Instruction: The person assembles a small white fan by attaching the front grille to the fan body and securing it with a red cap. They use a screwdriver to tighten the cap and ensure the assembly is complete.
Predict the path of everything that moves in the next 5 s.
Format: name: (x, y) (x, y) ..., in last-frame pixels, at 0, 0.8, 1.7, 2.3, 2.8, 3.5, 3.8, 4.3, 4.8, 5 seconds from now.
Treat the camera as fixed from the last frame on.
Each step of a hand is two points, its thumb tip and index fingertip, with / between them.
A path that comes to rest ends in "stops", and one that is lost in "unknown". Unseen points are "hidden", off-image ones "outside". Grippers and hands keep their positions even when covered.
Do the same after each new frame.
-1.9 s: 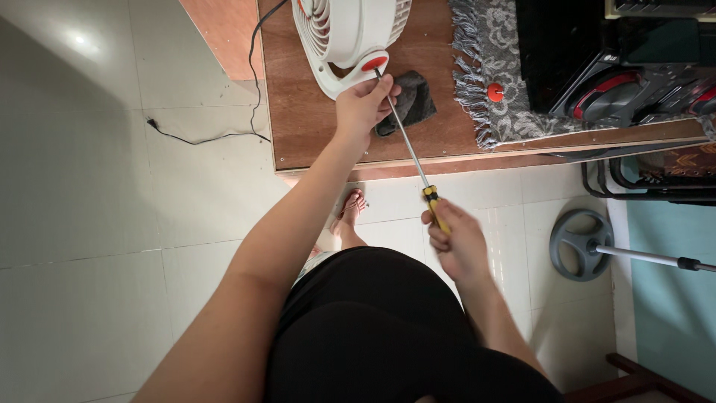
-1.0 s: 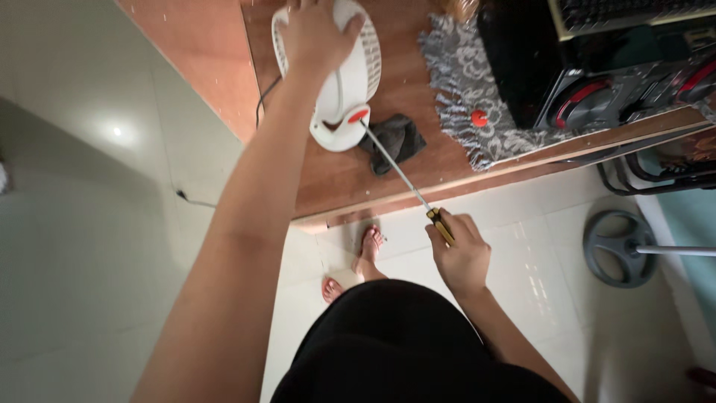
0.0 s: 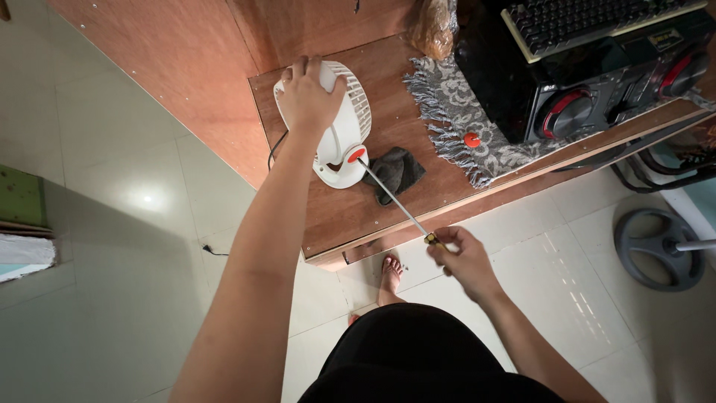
small white fan: (333, 118) (333, 125) (335, 130) (331, 133) (333, 134) stops
left hand: (341, 80)/(316, 58) (338, 88)/(315, 64) (336, 91)/(314, 77) (336, 90)/(311, 79) (337, 92)/(314, 83) (340, 92)/(314, 78) (337, 93)/(314, 81) (338, 91)/(313, 74) stops
right hand: (430, 248)/(436, 243) (427, 257)/(440, 245) (427, 246)/(434, 248) (423, 249)/(425, 253) (422, 253)/(429, 247) (429, 245)/(422, 248) (424, 249)/(430, 239) (422, 252)/(422, 256) (428, 244)/(415, 257) (425, 243)/(408, 259)

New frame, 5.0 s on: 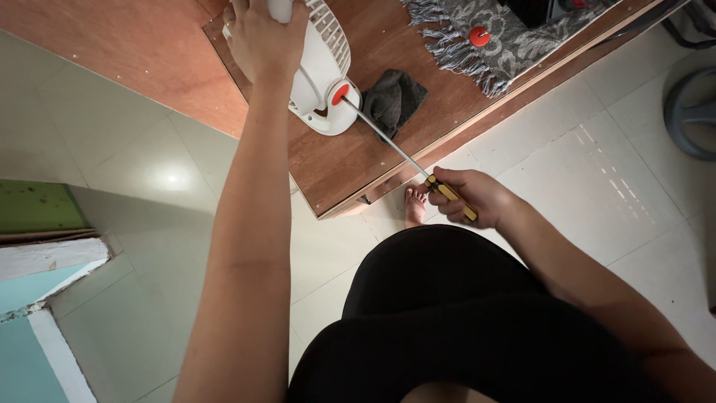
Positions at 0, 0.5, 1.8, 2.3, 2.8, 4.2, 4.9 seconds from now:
small white fan: (310, 59) (307, 56) (315, 51) (317, 62) (320, 73) (321, 77) (310, 49)
yellow-handled screwdriver: (414, 165) (414, 157) (465, 142) (448, 92) (448, 72) stops
left hand: (297, 1)/outside (294, 4)/outside (301, 13)/outside (286, 21)/(256, 5) (247, 67)/(236, 25) (309, 155)/(284, 131) (334, 137)/(322, 124)
right hand: (436, 170)/(421, 191) (426, 174)/(419, 177) (474, 159)/(462, 160) (464, 118)/(460, 88) (441, 108)/(453, 68) (340, 31)/(328, 18) (516, 19)/(518, 5)

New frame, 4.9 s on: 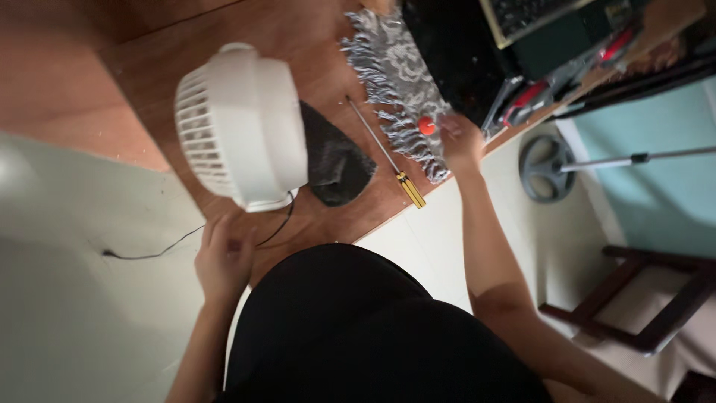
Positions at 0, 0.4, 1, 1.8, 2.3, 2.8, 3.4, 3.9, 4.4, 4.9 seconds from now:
red round cap with screw: (426, 125) (426, 125) (426, 125) (408, 132) (412, 130) (324, 212) (198, 252) (196, 273) (188, 276) (196, 271)
left hand: (254, 232)/(239, 216) (267, 230)/(262, 221) (310, 208)/(308, 196) (329, 212)/(325, 200) (341, 203)/(338, 188) (337, 236)/(318, 214) (190, 274)/(193, 250) (171, 297)/(179, 276) (160, 302)/(168, 276) (167, 295)/(175, 272)
right hand: (439, 129)/(442, 117) (531, 84)/(531, 51) (453, 112)/(446, 94) (403, 133)/(404, 130) (401, 137)/(407, 132) (325, 213)/(327, 205) (202, 256)/(200, 246) (202, 281)/(204, 271) (187, 285)/(194, 273) (189, 274)/(196, 268)

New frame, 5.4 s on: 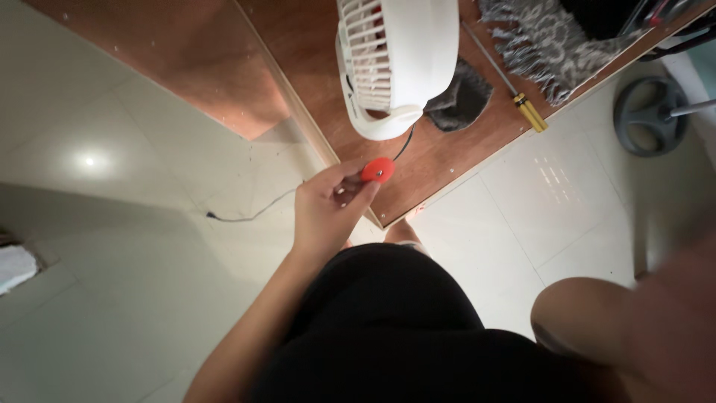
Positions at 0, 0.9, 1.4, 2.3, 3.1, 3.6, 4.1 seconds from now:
red round cap with screw: (377, 170) (371, 157) (379, 146) (379, 148) (373, 136) (373, 135) (379, 130)
left hand: (375, 186)/(370, 165) (364, 174)/(360, 152) (373, 159)/(369, 143) (377, 153)/(373, 145) (370, 141)/(363, 133) (371, 139)/(363, 133) (370, 134)/(365, 130)
right hand: (571, 302)/(682, 301) (677, 321)/outside (637, 278)/outside (382, 155)/(385, 139) (379, 137)/(382, 130) (380, 135)/(384, 130) (379, 137)/(389, 116)

